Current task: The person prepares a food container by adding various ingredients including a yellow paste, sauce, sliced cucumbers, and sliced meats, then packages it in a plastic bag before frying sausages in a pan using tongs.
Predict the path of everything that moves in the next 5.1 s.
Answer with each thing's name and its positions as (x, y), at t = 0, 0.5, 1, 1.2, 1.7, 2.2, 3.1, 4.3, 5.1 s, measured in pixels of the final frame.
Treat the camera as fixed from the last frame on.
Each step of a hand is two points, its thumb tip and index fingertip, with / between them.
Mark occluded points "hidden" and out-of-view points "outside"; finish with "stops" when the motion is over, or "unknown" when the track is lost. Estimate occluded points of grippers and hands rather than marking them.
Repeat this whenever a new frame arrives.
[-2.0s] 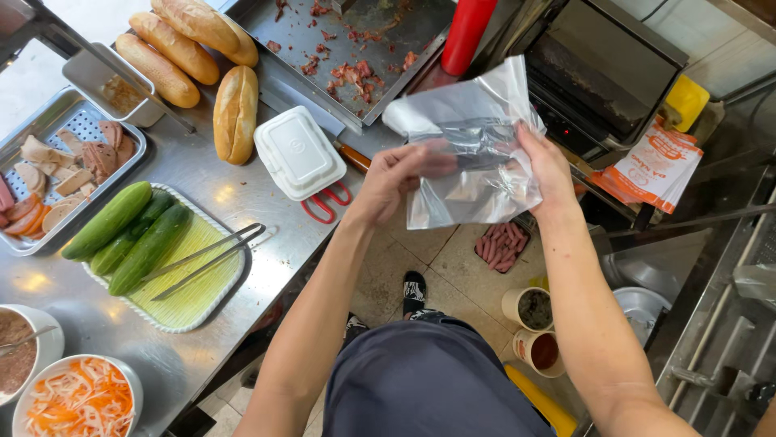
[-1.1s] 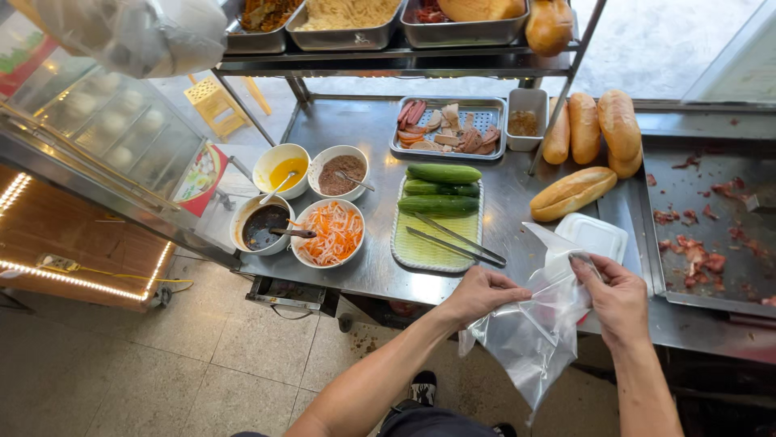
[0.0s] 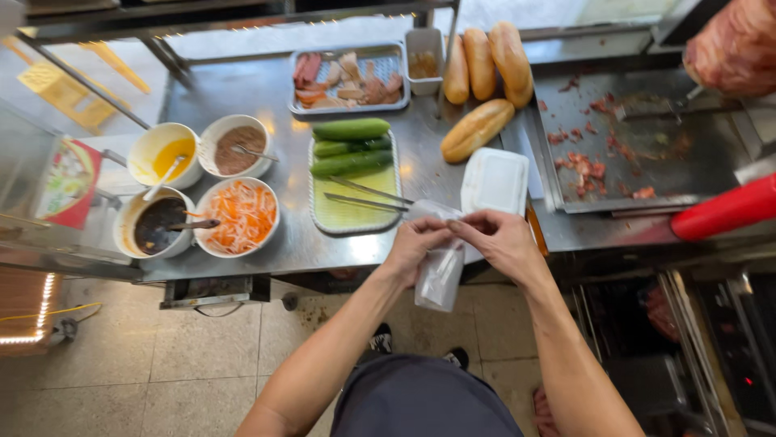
clear plastic bag: (438, 257) (449, 236) (431, 243) (432, 243) (423, 204) (407, 194) (385, 199) (482, 206) hidden
white foam takeaway box: (495, 183) (495, 183) (495, 183) (495, 183) (495, 183) (497, 186) (455, 231) (497, 199) hidden
left hand: (449, 231)/(447, 230) (443, 217)/(451, 231) (449, 226)/(452, 233) (442, 226)/(424, 237) (326, 178)/(331, 181) (338, 189)/(330, 184) (387, 145)/(386, 138) (485, 175)/(472, 159) outside
right hand: (456, 227)/(462, 226) (475, 224)/(470, 218) (452, 246)/(455, 232) (464, 224)/(469, 223) (512, 204)/(526, 210) (470, 187)/(485, 165) (479, 232)/(461, 230) (496, 213)/(496, 211) outside

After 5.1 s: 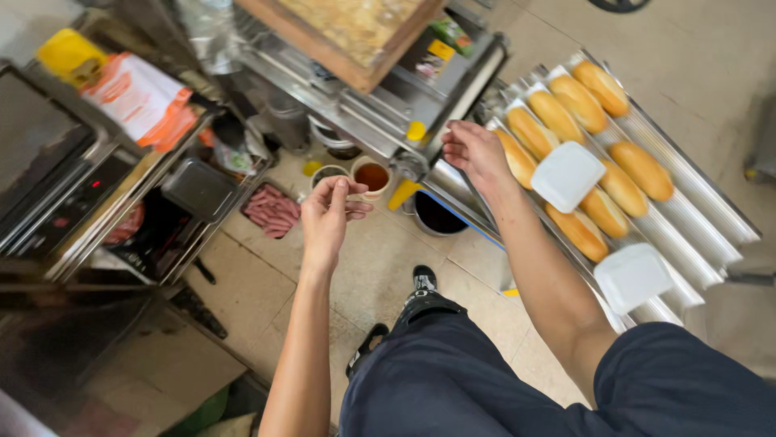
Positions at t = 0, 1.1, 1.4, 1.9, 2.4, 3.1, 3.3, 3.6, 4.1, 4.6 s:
white foam takeaway box: (633, 277) (591, 238) (583, 160) (353, 159) (177, 335) outside outside outside outside outside
white foam takeaway box: (566, 176) (517, 135) (477, 90) (232, 232) (41, 436) outside outside outside outside outside
left hand: (342, 181)/(355, 185) (514, 154)/(503, 161) (457, 126)/(454, 128) (254, 253)/(254, 248) (89, 401)/(103, 391) (20, 407)/(44, 401) (19, 417)/(48, 408) (21, 418)/(39, 411) outside/(40, 421) outside
right hand: (457, 129)/(452, 129) (598, 234)/(598, 240) (589, 171)/(590, 162) (376, 143)/(365, 148) (237, 243)/(233, 250) (22, 309)/(38, 313) outside outside outside outside

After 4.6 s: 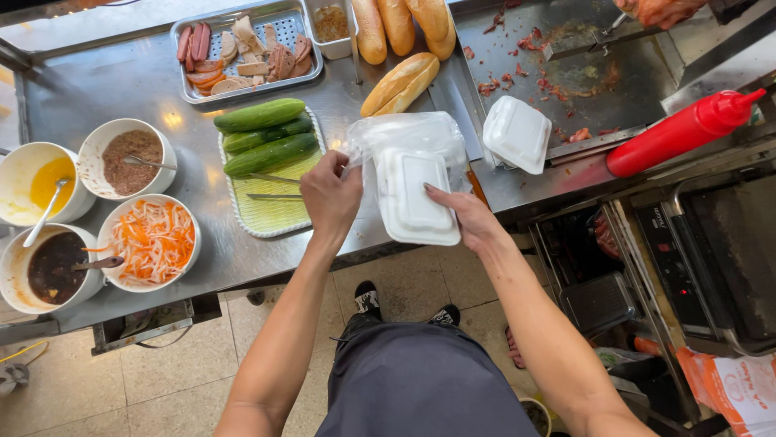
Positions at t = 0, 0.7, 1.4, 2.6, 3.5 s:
clear plastic bag: (400, 148) (403, 155) (388, 141) (398, 124) (325, 101)
white foam takeaway box: (412, 134) (412, 134) (412, 134) (406, 155) (342, 142)
white foam takeaway box: (417, 195) (397, 135) (397, 135) (401, 130) (331, 119)
white foam takeaway box: (517, 134) (505, 144) (485, 151) (386, 99) (323, 88)
left hand: (359, 160)/(352, 163) (357, 122)/(366, 127) (366, 111)/(364, 88) (364, 97)/(347, 52) (297, 53)/(291, 15)
right hand: (432, 189)/(421, 195) (530, 136)/(533, 146) (505, 169)/(493, 161) (445, 128)/(472, 128) (376, 122)/(373, 129)

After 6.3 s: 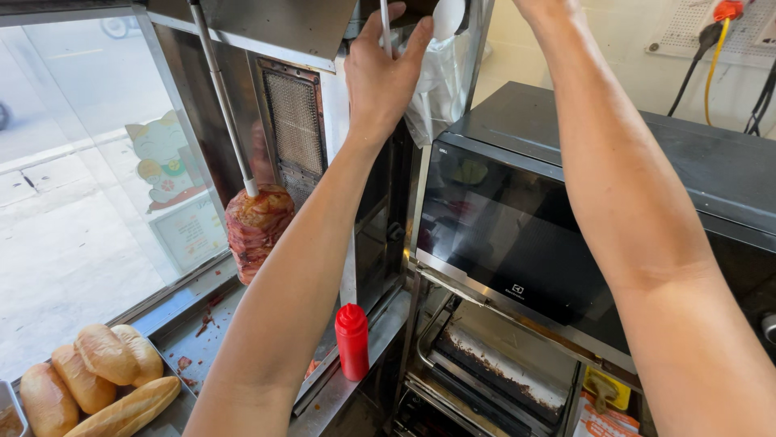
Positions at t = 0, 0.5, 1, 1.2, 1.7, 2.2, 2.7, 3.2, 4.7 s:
pair of white plastic spoons: (418, 22) (406, 72) (320, 165) (259, 273) outside hidden hidden hidden hidden
single white plastic spoon: hidden hidden hidden (299, 302) outside outside outside hidden hidden
metal tongs: outside outside outside outside outside outside outside outside (559, 415)
left hand: (425, 27)/(408, 16) (423, 67)/(417, 94) (327, 186)/(341, 209) (256, 270)/(274, 300) outside outside outside outside (497, 415)/(502, 420)

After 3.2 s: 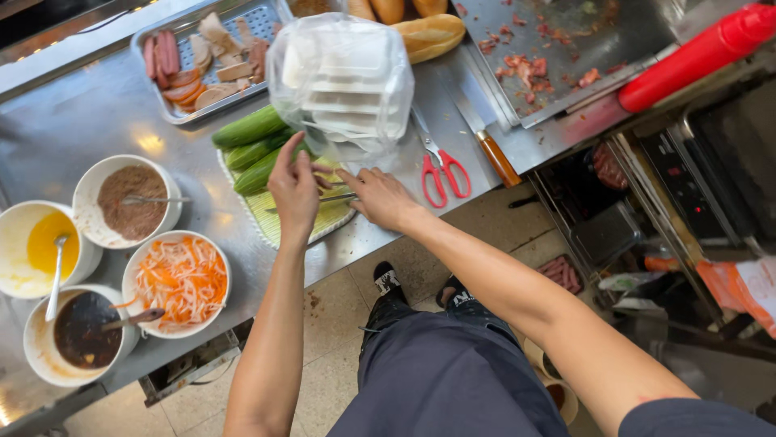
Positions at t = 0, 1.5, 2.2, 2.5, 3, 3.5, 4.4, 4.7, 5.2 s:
metal tongs: (330, 199) (734, 219) (731, 213) (725, 211) (731, 190) (748, 164) (768, 201) stops
left hand: (307, 151)/(303, 130) (642, 193)/(641, 198) (650, 188)/(642, 185) (649, 182)/(641, 179) (704, 166)/(706, 165) (739, 164)/(744, 147) (755, 161)/(756, 160) (757, 167)/(757, 167) (764, 173)/(764, 173)
right hand: (356, 205)/(345, 171) (722, 238)/(719, 237) (716, 226)/(717, 226) (714, 223)/(711, 224) (719, 201)/(730, 203) (737, 179)/(747, 179) (772, 213)/(759, 212) (775, 216)/(760, 213) (762, 214)/(764, 218)

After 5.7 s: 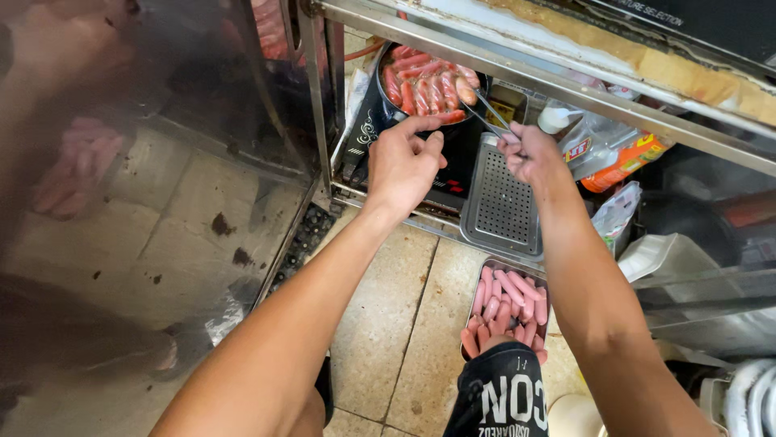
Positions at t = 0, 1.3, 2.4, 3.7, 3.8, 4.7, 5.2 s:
metal tongs: (489, 117) (451, 81) (447, 100) (431, 111) (432, 108) (458, 126) (452, 119)
left hand: (439, 135)/(440, 121) (431, 138)/(431, 134) (415, 148)/(415, 143) unknown
right hand: (512, 123)/(502, 135) (457, 87)/(470, 69) (451, 102)/(463, 95) (436, 118)/(443, 110) (433, 120)/(444, 117) (480, 132)/(469, 143) (463, 137)/(471, 134)

